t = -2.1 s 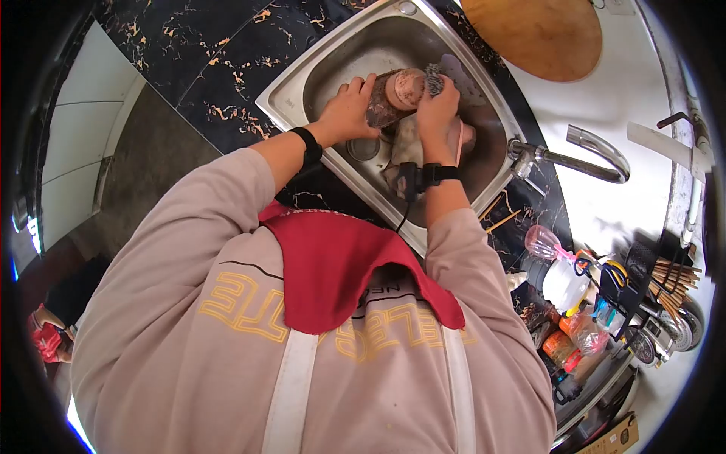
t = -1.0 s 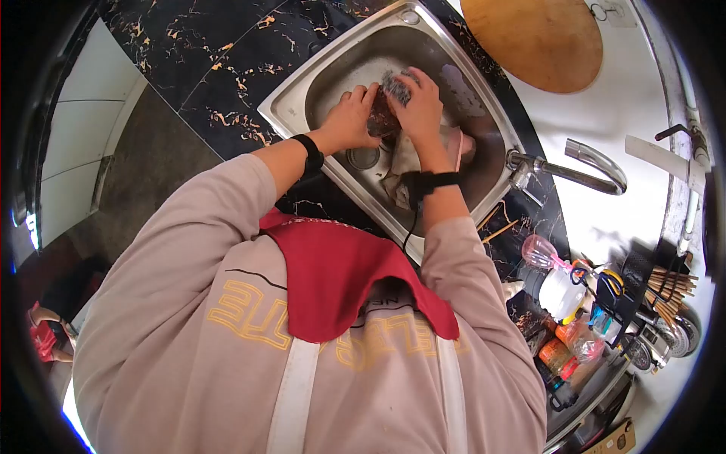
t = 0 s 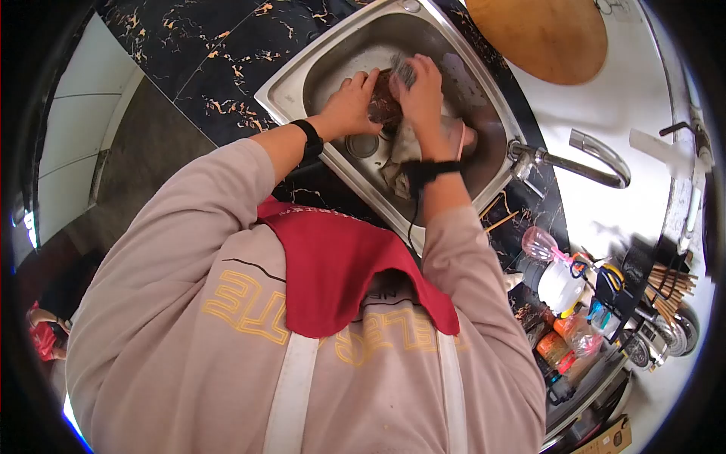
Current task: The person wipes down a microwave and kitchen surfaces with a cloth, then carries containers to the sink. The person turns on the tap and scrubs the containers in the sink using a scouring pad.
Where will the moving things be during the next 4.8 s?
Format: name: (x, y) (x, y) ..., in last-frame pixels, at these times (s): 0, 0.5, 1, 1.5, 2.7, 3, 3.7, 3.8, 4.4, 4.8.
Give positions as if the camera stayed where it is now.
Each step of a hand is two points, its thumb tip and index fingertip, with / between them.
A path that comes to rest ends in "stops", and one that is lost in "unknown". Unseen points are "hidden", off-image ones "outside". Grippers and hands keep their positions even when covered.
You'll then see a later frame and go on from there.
container with pink lid: (386, 98) (383, 95) (396, 93) (408, 90) (399, 95) (399, 97) (413, 90) (411, 86) (397, 93) (416, 92)
steel wool scouring pad: (404, 73) (395, 69) (437, 51) (369, 80) (385, 116) (396, 123) (372, 94) (368, 90) (431, 133) (470, 105)
left hand: (377, 124)/(376, 70) (379, 122)/(376, 67) (378, 126)/(377, 71) (377, 122)/(369, 76) (378, 128)/(373, 77) (379, 129)/(375, 77) (377, 123)/(377, 73) (378, 121)/(375, 72) (368, 113)/(362, 63) (398, 131)/(394, 69)
right hand: (399, 79)/(413, 60) (394, 81)/(402, 60) (427, 50)/(457, 47) (370, 98)/(376, 98) (398, 129)/(398, 110) (406, 132)/(403, 115) (369, 107)/(372, 85) (372, 98)/(378, 79) (427, 137)/(437, 122) (461, 106)/(465, 105)

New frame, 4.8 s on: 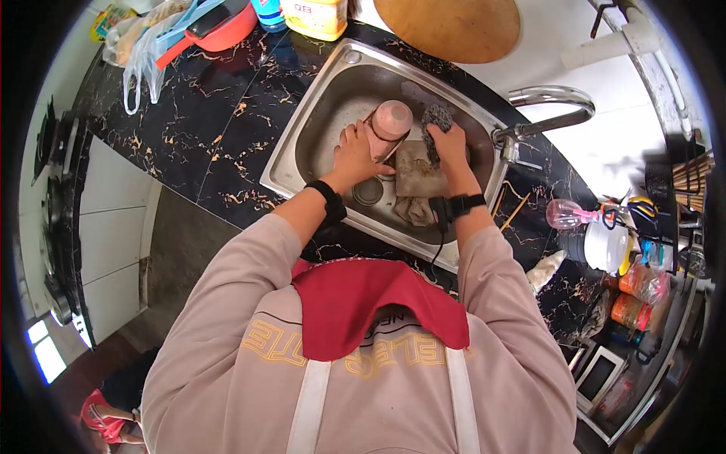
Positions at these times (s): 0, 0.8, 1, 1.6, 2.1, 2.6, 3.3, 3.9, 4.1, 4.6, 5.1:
container with pink lid: (385, 129) (386, 130) (383, 127) (385, 129) (377, 147) (380, 154) (379, 155) stops
steel wool scouring pad: (437, 119) (424, 125) (396, 145) (404, 149) (396, 111) (415, 168) (416, 136) (420, 129) (376, 124) (403, 119) (402, 128)
left hand: (385, 169)/(359, 119) (381, 167)/(361, 119) (380, 165)/(359, 120) (380, 167)/(361, 119) (356, 177)/(365, 124) (355, 178)/(368, 128) (352, 179)/(367, 131) (346, 180)/(369, 130) (345, 178)/(362, 131) stops
right hand: (428, 124)/(434, 121) (414, 123)/(419, 125) (386, 146)/(396, 145) (396, 149)/(405, 147) (391, 116)/(398, 109) (410, 170)/(417, 166) (410, 142)/(414, 135) (415, 136)/(415, 129) (379, 137)/(371, 123) (406, 126)/(402, 109) (402, 140)/(397, 125)

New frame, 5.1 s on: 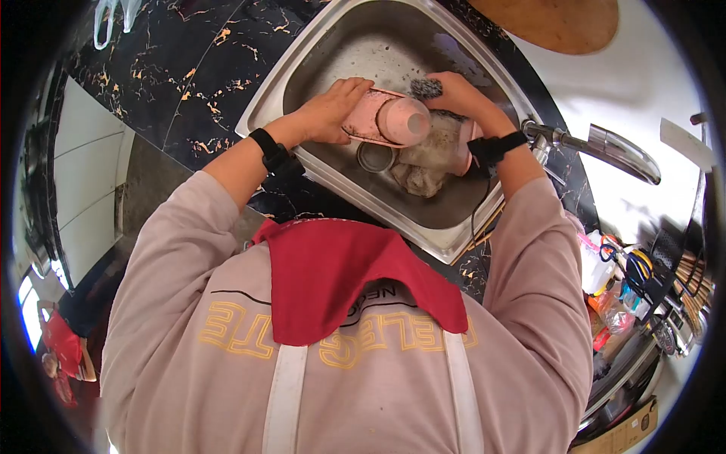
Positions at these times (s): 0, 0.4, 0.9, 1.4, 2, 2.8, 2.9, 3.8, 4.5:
container with pink lid: (385, 119) (391, 125) (391, 118) (387, 116) (385, 104) (398, 95) (394, 90) (382, 94) (380, 100)
steel wool scouring pad: (425, 89) (431, 100) (447, 129) (388, 150) (379, 129) (358, 92) (347, 89) (392, 136) outside
left hand: (345, 136)/(368, 82) (348, 138)/(376, 86) (352, 141)/(366, 84) (361, 144)/(358, 85) (369, 148)/(354, 89) (368, 139)/(353, 83) (368, 132)/(348, 78) (372, 137)/(350, 75) unknown
right hand: (422, 103)/(419, 83) (416, 110)/(427, 97) (425, 132)/(430, 126) (383, 137)/(386, 135) (380, 145)/(385, 127) (362, 107)/(371, 86) (356, 104)/(361, 85) (404, 135)/(396, 120) outside

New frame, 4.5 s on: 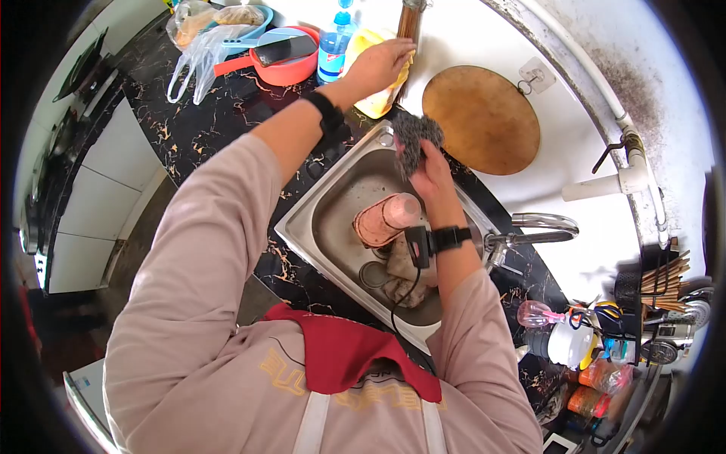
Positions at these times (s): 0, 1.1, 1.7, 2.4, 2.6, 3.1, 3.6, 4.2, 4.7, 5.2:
container with pink lid: (383, 220) (388, 214) (394, 218) (402, 215) (400, 212) (392, 209) (388, 208) (387, 212) (393, 215) (396, 215)
steel wool scouring pad: (415, 138) (445, 220) (425, 204) (364, 200) (360, 207) (353, 203) (366, 226) (389, 235) (384, 244) (377, 238)
left hand: (410, 55)/(414, 47) (380, 247)/(370, 202) (380, 243)/(370, 201) (384, 244)/(365, 208) (378, 242)/(370, 209) (380, 241)/(368, 205) (377, 230)/(361, 202) (384, 234)/(362, 199) (384, 239)/(367, 199) (379, 243)/(367, 202)
right hand: (420, 138)/(409, 128) (445, 221)/(445, 211) (421, 216)/(426, 197) (373, 202)/(375, 200) (370, 212)/(373, 208) (363, 209)/(364, 206) (375, 236)/(374, 224) (398, 242)/(394, 226) (397, 247)/(392, 234) (383, 238)/(380, 229)

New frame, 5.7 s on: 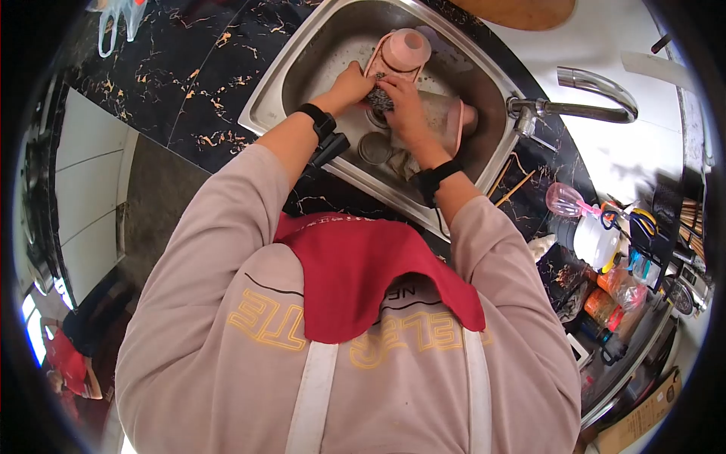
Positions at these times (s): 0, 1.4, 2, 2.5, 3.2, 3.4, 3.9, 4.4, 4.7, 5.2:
container with pink lid: (395, 61) (376, 84) (374, 88) (378, 82) (381, 78) (382, 79) (384, 79) stops
steel wool scouring pad: (381, 99) (407, 84) (407, 84) (414, 71) (419, 72) (417, 69) (409, 55) (422, 91) (414, 81) (399, 100)
left hand: (380, 73)/(364, 73) (370, 101)/(391, 61) (357, 102)/(390, 66) (367, 95)/(385, 62) (368, 98)/(385, 59) (370, 99)/(387, 61) (373, 95)/(386, 64) (374, 94)/(385, 60) (375, 94)/(384, 58) (378, 93)/(387, 51)
right hand: (385, 106)/(377, 84) (401, 92)/(412, 76) (400, 88)/(414, 81) (403, 72)/(407, 77) (413, 69)/(412, 70) (408, 65)/(404, 65) (398, 60)/(404, 57) (409, 101)/(422, 94) (402, 84)/(404, 86) (387, 98)/(388, 99)

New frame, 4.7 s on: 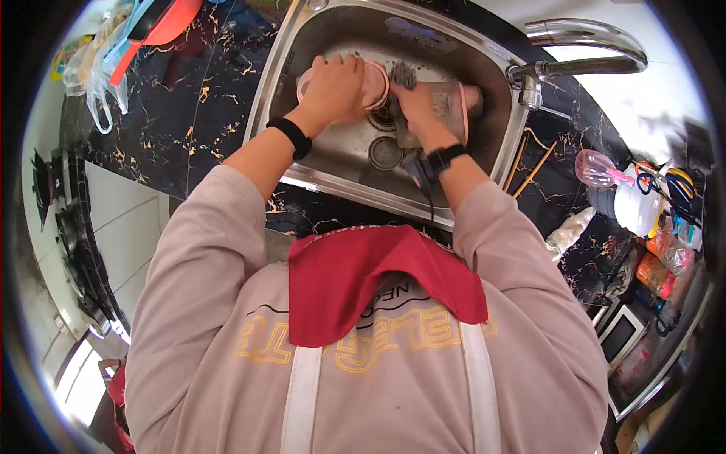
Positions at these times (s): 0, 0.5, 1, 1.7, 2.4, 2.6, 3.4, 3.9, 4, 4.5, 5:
container with pink lid: (362, 86) (362, 82) (360, 83) (362, 83) (347, 93) (343, 97) (358, 99) (359, 103) (362, 108) (349, 111) (359, 111)
steel wool scouring pad: (402, 77) (391, 102) (391, 103) (404, 77) (366, 72) (362, 86) (368, 114) (381, 122) (392, 104) (359, 131) (373, 122)
left hand: (359, 105)/(356, 66) (362, 103)/(357, 59) (362, 104)/(357, 57) (361, 107)/(358, 59) (338, 116)/(326, 58) (339, 118)/(324, 65) (335, 116)/(330, 63) (327, 108)/(333, 57) (339, 105)/(358, 65) (328, 118)/(340, 73) (350, 113)/(338, 71)
right hand: (389, 85)/(394, 85) (378, 103)/(380, 103) (378, 106)/(392, 102) (395, 87)/(404, 89) (382, 82)/(374, 65) (373, 105)/(361, 85) (385, 120)/(378, 105) (386, 139)/(374, 120) (399, 117)/(395, 94) (370, 141)/(361, 123) (376, 128)/(371, 109)

